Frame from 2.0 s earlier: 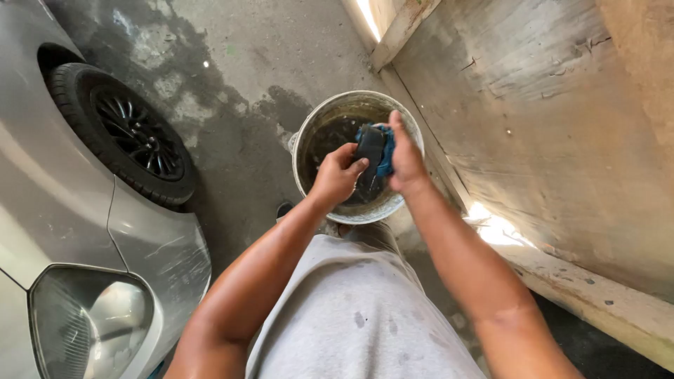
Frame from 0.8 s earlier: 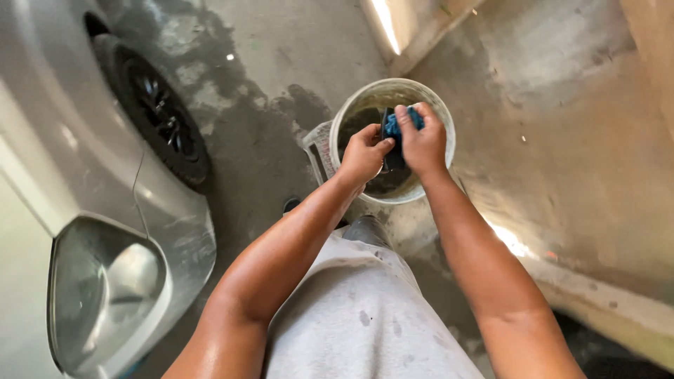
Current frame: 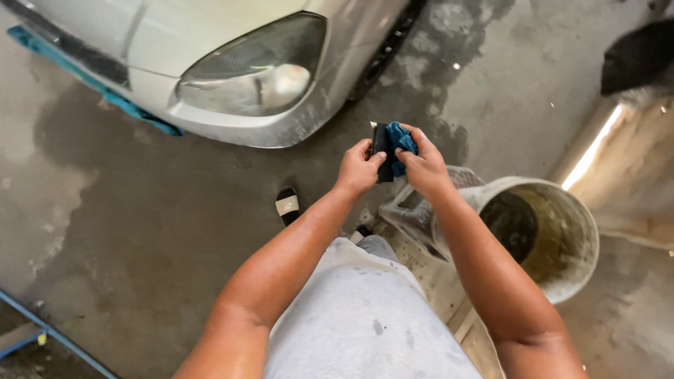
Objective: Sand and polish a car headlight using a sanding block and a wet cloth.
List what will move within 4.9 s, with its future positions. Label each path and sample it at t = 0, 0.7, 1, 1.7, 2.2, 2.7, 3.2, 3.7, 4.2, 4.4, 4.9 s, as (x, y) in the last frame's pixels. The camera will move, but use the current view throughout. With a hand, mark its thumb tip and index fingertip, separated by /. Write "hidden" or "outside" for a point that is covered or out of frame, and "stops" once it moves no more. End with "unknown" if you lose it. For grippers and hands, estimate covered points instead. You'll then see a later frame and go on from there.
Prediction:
black sanding block: (382, 153) (251, 70) (205, 84) (190, 98) (148, 95) (121, 84) (197, 75) (204, 71) (250, 92) (243, 108) (269, 158)
small teal cloth: (400, 145) (306, 22) (260, 37) (291, 26) (188, 79) (259, 55) (222, 85) (202, 91) (226, 20) (243, 43) (337, 51)
left hand: (385, 153)/(386, 147) (251, 71)/(251, 71) (205, 85)/(206, 83) (190, 98)/(192, 98) (147, 96)/(150, 96) (121, 84)/(125, 82) (191, 76)/(202, 66) (192, 53)/(218, 65) (213, 50)/(225, 22) (221, 68)/(245, 46) (313, 79)/(333, 66)
right hand: (397, 151)/(398, 127) (304, 32)/(314, 1) (240, 72)/(245, 39) (299, 55)/(285, 40) (204, 100)/(183, 92) (268, 70)/(260, 57) (220, 79)/(229, 68) (210, 70)/(216, 66) (258, 94)/(256, 91) (250, 113)/(250, 109) (275, 161)/(275, 160)

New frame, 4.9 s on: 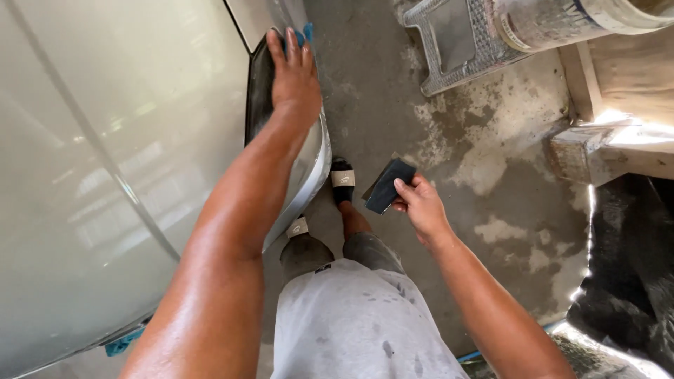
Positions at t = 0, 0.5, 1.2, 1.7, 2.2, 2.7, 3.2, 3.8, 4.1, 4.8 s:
black sanding block: (389, 186) (376, 174) (348, 219) (313, 204) (280, 151) (288, 124) (277, 117) (273, 84) (272, 144) (262, 73)
small teal cloth: (298, 38) (327, 116) (278, 218) (213, 134) (226, 100) (221, 100) (220, 96) (222, 100) (215, 98) (214, 94)
left hand: (314, 88)/(311, 54) (314, 144)/(315, 117) (260, 245)/(272, 223) (210, 155)/(199, 127) (224, 116)/(194, 76) stops
right hand: (398, 181)/(393, 180) (381, 167)/(377, 164) (350, 215)/(348, 209) (314, 202)/(318, 188) (284, 158)/(284, 150) (291, 127)/(285, 108) (279, 124)/(270, 107) (283, 93)/(275, 79) (277, 155)/(269, 139) (274, 90)/(262, 66)

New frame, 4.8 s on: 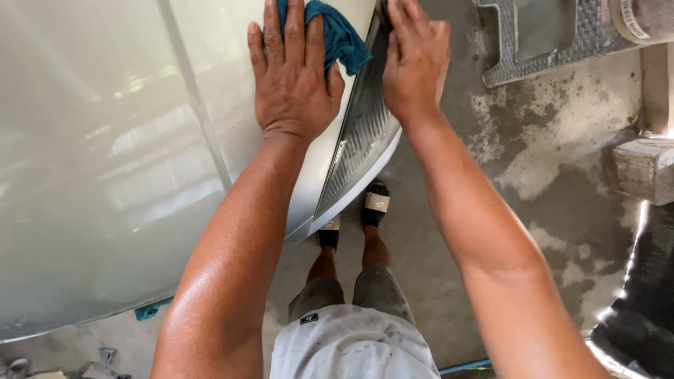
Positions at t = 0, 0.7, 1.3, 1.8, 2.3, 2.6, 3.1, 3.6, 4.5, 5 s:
black sanding block: (388, 17) (376, 117) (388, 45) (393, 34) (397, 19) (382, 128) (384, 127) (383, 106) (385, 71) (395, 57)
small teal cloth: (331, 35) (329, 36) (317, 27) (323, 27) (323, 24) (322, 27) (318, 22) stops
left hand: (332, 66)/(313, 13) (333, 64)/(313, 12) (307, 54)/(291, 6) (316, 57)/(301, 7) (318, 54)/(298, 5) (320, 53)/(303, 6) (319, 54)/(301, 7) stops
right hand: (395, 41)/(392, 7) (382, 125)/(364, 99) (391, 71)/(376, 40) (396, 68)/(383, 32) (397, 57)/(381, 30) (379, 143)/(371, 120) (386, 132)/(385, 109) (391, 126)/(381, 101) (398, 87)/(387, 65) (404, 72)/(392, 49)

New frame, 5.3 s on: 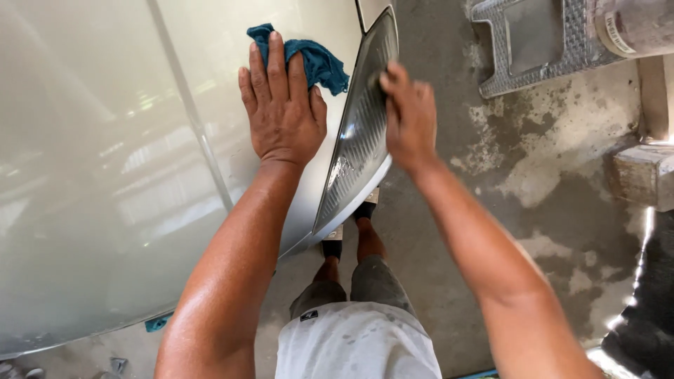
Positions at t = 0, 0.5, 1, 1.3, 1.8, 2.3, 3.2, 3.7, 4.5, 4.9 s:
black sanding block: (382, 86) (375, 115) (430, 191) (435, 182) (439, 184) (418, 219) (368, 364) outside outside outside
small teal cloth: (309, 60) (307, 56) (394, 14) (372, 149) (380, 86) (347, 261) outside outside outside outside
left hand: (312, 89)/(293, 51) (316, 88)/(295, 49) (400, 48)/outside (364, 191)/(377, 168) (377, 133)/(384, 106) (347, 265)/(349, 239) (348, 378)/(354, 363) outside outside outside
right hand: (390, 100)/(381, 80) (379, 131)/(373, 110) (448, 179)/(430, 168) (439, 177)/(431, 159) (445, 177)/(438, 157) (433, 214)/(418, 186) (390, 374)/(380, 345) outside/(433, 370) outside/(421, 375) outside

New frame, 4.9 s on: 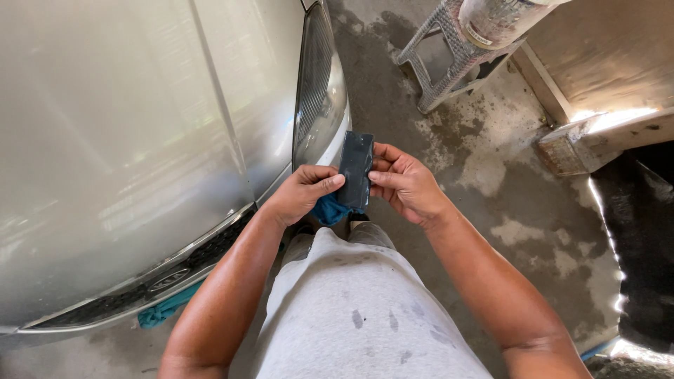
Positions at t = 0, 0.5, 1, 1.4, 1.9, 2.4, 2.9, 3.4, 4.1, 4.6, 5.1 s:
black sanding block: (356, 171) (358, 168) (356, 169) (358, 168) (356, 171) (354, 162) (341, 162) (372, 164) (372, 101) (362, 67) (312, 84)
small teal cloth: (329, 208) (331, 205) (333, 207) (333, 204) (330, 204) (323, 191) (322, 186) (299, 169) (314, 31) (311, 73) (259, 22)
left hand: (342, 178)/(347, 192) (348, 177)/(350, 185) (349, 182)/(345, 189) (351, 181)/(350, 183) (350, 186)/(343, 190) (323, 151)/(337, 166) (329, 152)/(334, 160) (310, 162)/(305, 156) (331, 66)/(330, 40) (295, 97)/(307, 80) (260, 48)/(257, 21)
right hand: (372, 173)/(361, 148) (372, 171)/(365, 148) (367, 176)/(360, 154) (364, 174)/(361, 161) (373, 177)/(363, 166) (373, 185)/(363, 167) (349, 163)/(355, 138) (372, 157)/(371, 149) (374, 100)/(370, 87) (361, 73)/(361, 55) (314, 103)/(312, 80)

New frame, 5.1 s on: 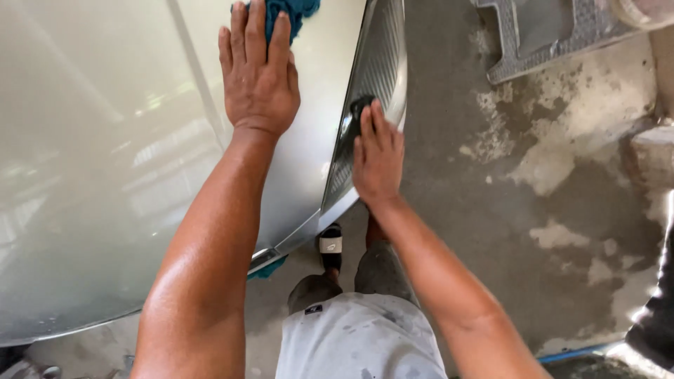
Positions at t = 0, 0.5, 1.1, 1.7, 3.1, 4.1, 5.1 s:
black sanding block: (362, 114) (361, 120) (380, 57) (376, 46) (387, 32) (379, 79) (361, 119)
right hand: (361, 140)/(363, 110) (366, 132)/(363, 107) (379, 80)/(373, 47) (374, 70)/(368, 37) (383, 56)/(375, 21) (375, 101)/(365, 68) (359, 138)/(350, 110)

